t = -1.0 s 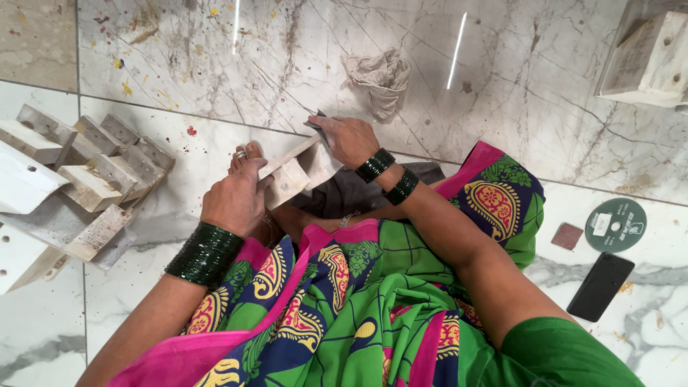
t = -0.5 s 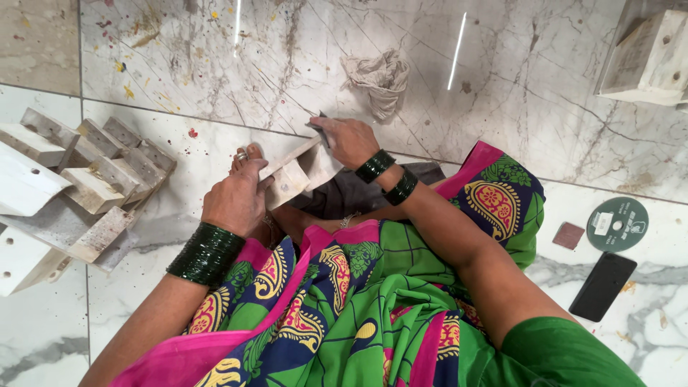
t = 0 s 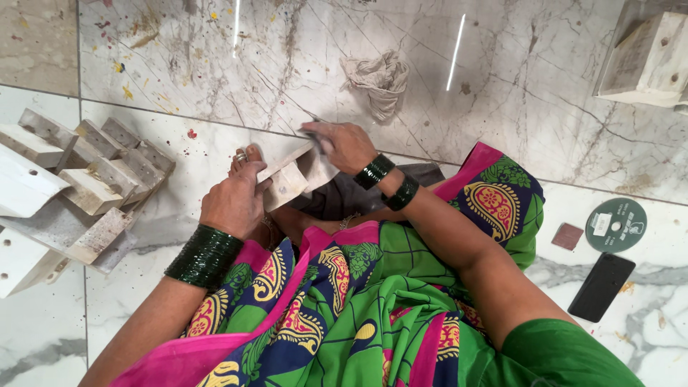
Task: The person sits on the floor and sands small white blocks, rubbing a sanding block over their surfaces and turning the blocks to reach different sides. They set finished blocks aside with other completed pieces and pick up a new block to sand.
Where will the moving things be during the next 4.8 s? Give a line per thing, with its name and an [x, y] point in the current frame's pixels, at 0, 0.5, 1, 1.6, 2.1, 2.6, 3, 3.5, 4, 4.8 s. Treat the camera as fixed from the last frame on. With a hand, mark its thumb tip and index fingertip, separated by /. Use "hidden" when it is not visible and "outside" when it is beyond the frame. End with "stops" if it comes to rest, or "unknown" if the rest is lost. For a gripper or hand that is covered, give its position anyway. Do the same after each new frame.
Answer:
dark grey sandpaper piece: [315, 132] [306, 139] [300, 145] [310, 134] [311, 135] [306, 140] [306, 141] [300, 143] [294, 143] [306, 139]
right hand: [320, 140]/[301, 126] [314, 143]/[297, 130] [311, 148]/[292, 135] [313, 141]/[295, 127] [314, 139]/[296, 126] [314, 146]/[292, 132] [314, 147]/[292, 138] [313, 148]/[293, 134] [309, 151]/[287, 138] [314, 148]/[294, 134]

